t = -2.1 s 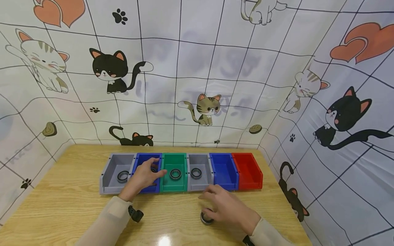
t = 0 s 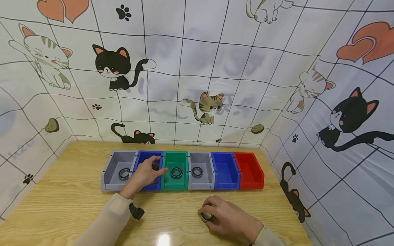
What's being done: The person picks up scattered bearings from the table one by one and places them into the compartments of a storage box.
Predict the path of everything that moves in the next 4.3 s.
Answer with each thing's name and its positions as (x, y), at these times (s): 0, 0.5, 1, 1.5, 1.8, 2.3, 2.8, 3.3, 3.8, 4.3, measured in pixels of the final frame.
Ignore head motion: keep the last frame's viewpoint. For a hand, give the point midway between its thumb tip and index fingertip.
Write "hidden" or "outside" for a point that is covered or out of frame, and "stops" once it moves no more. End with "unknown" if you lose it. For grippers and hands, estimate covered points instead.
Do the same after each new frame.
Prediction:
black and silver ring bearing: (207, 216) (211, 206) (218, 191) (224, 180) (226, 174) (225, 171) (223, 170) stops
right hand: (204, 219) (208, 210) (216, 194) (223, 182) (224, 176) (224, 174) (222, 173) (220, 172) (224, 174) (228, 184)

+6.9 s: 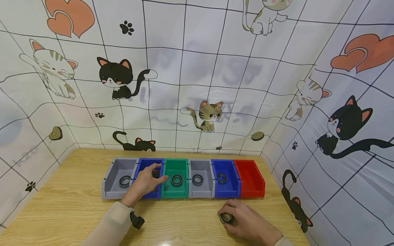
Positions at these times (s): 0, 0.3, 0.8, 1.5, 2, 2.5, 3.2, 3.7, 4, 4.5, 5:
black and silver ring bearing: (227, 217) (227, 217) (228, 212) (232, 202) (237, 193) (242, 183) (248, 174) (248, 175) (247, 175) stops
right hand: (224, 224) (223, 223) (225, 217) (230, 205) (234, 195) (239, 184) (245, 176) (245, 176) (245, 177) stops

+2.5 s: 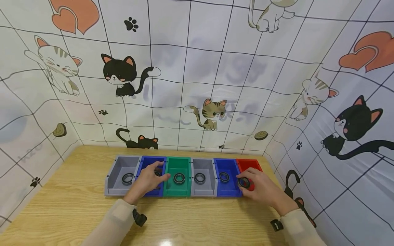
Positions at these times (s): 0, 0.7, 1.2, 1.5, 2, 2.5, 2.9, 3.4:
black and silver ring bearing: (244, 182) (251, 174) (251, 174) stops
right hand: (242, 184) (248, 176) (248, 176) (248, 177) stops

